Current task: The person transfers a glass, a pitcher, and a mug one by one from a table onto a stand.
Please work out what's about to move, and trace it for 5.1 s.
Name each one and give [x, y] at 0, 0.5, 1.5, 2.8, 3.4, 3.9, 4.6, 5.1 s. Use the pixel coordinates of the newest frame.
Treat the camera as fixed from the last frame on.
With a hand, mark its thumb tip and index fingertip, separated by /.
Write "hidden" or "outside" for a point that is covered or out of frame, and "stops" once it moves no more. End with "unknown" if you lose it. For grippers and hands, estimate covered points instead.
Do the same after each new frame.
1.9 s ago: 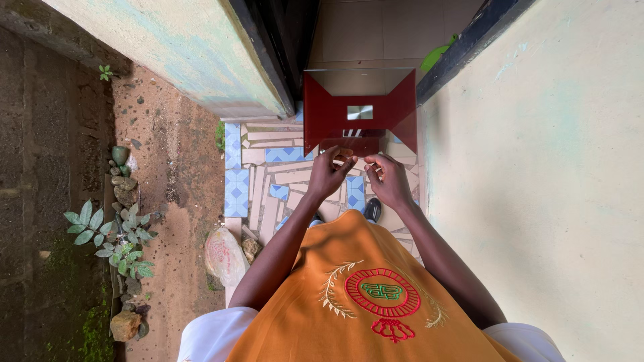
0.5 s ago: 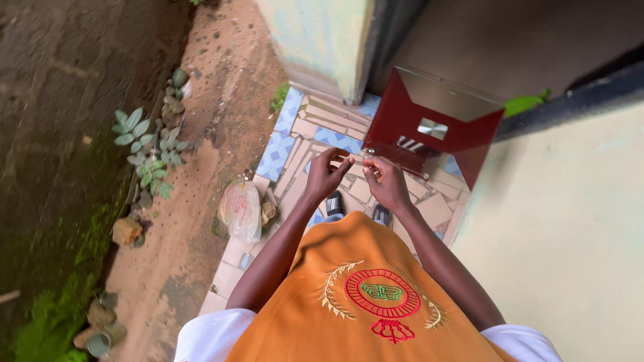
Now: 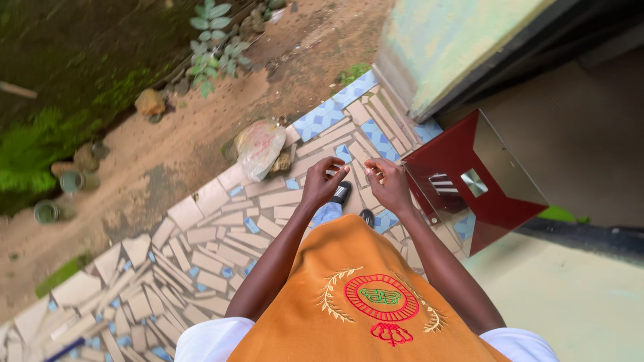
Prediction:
left hand: [349, 168]/[343, 164] [333, 204]/[328, 200] [232, 282]/[232, 276] [149, 357]/[153, 354] outside outside outside outside
right hand: [367, 170]/[367, 163] [342, 205]/[339, 198] [240, 286]/[237, 279] [144, 352]/[143, 349] outside outside outside outside

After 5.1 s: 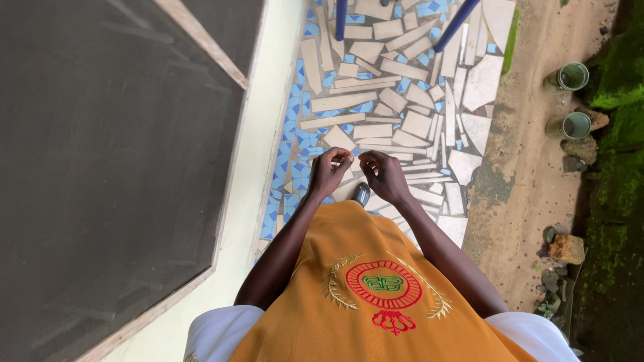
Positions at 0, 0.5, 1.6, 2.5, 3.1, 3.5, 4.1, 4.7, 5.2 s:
left hand: [352, 158]/[349, 155] [386, 137]/[382, 134] [370, 42]/[367, 46] [447, 6]/[439, 11] [476, 2]/[468, 6] outside outside outside outside
right hand: [363, 165]/[360, 157] [395, 143]/[394, 136] [382, 44]/[381, 40] [459, 8]/[457, 6] outside outside outside outside outside

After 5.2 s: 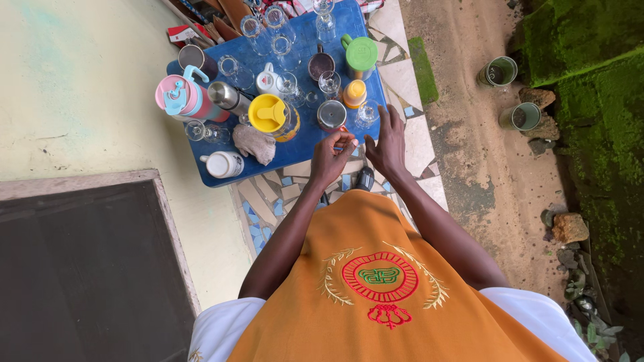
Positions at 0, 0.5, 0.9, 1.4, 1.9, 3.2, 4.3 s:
small clear stemmed glass: [367, 114] [367, 114] [364, 114] [372, 125] [400, 141] [380, 195] [358, 326]
left hand: [356, 142]/[353, 137] [367, 132]/[363, 129] [366, 131]/[361, 129] [371, 131]/[365, 130] [400, 133]/[397, 132] [382, 192]/[391, 188] [347, 328]/[376, 339]
right hand: [368, 138]/[381, 105] [368, 128]/[373, 95] [365, 126]/[361, 97] [383, 133]/[375, 114] [407, 147]/[407, 125] [378, 202]/[398, 190] outside

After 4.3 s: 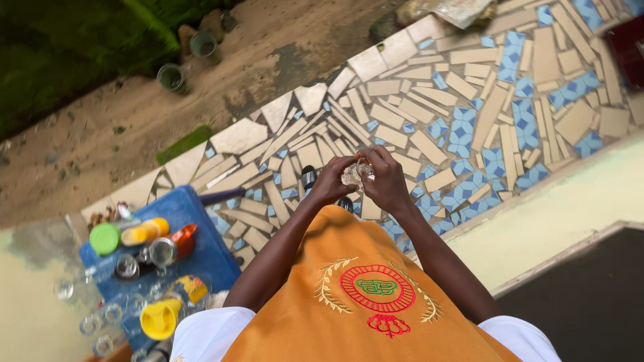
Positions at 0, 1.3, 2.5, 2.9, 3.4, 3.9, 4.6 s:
small clear stemmed glass: [357, 175] [413, 105] [540, 144] [572, 120] [588, 59] [593, 35] outside
left hand: [356, 189]/[359, 156] [400, 130]/[415, 102] [510, 157]/[536, 139] [536, 138]/[568, 120] [554, 85]/[580, 67] [556, 62]/[575, 45] [624, 60]/[643, 41]
right hand: [364, 173]/[360, 154] [419, 98]/[431, 74] [553, 136]/[579, 122] [587, 109]/[617, 94] [604, 43]/[631, 26] [612, 17]/outside outside

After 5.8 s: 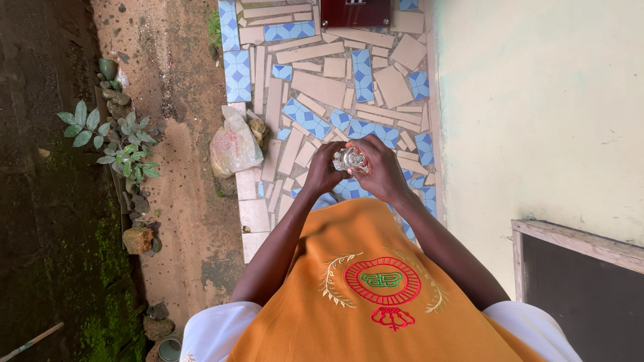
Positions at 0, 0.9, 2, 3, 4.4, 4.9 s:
small clear stemmed glass: [349, 159] [328, 126] [394, 59] outside outside outside
left hand: [352, 175]/[347, 145] [331, 145]/[324, 116] [387, 87]/[385, 57] [366, 10]/outside outside outside
right hand: [350, 171]/[347, 144] [332, 134]/[323, 108] [401, 60]/[400, 28] outside outside outside

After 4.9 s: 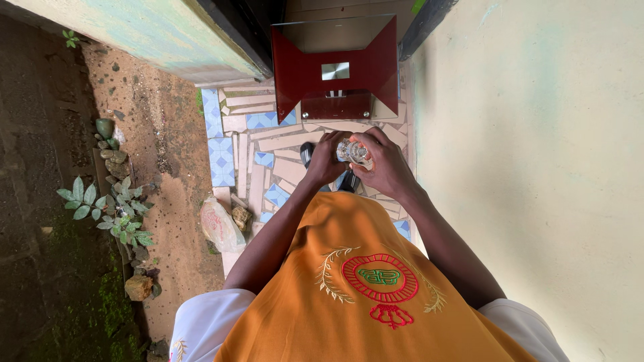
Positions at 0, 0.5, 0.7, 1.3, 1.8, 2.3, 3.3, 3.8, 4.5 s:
small clear stemmed glass: [353, 152] [335, 114] [319, 102] [306, 92] [340, 83] [366, 70] [386, 61] [387, 60] [392, 57]
left hand: [343, 164]/[348, 132] [331, 133]/[336, 102] [319, 123]/[323, 92] [310, 106]/[307, 84] [331, 101]/[328, 87] [358, 87]/[356, 79] [378, 78]/[377, 70] [379, 80]/[378, 71] [385, 80]/[385, 73]
right hand: [351, 167]/[351, 139] [337, 130]/[335, 97] [323, 118]/[319, 87] [313, 102]/[307, 78] [348, 98]/[346, 76] [372, 84]/[372, 64] [392, 73]/[395, 57] [388, 72]/[395, 56] [390, 87]/[409, 78]

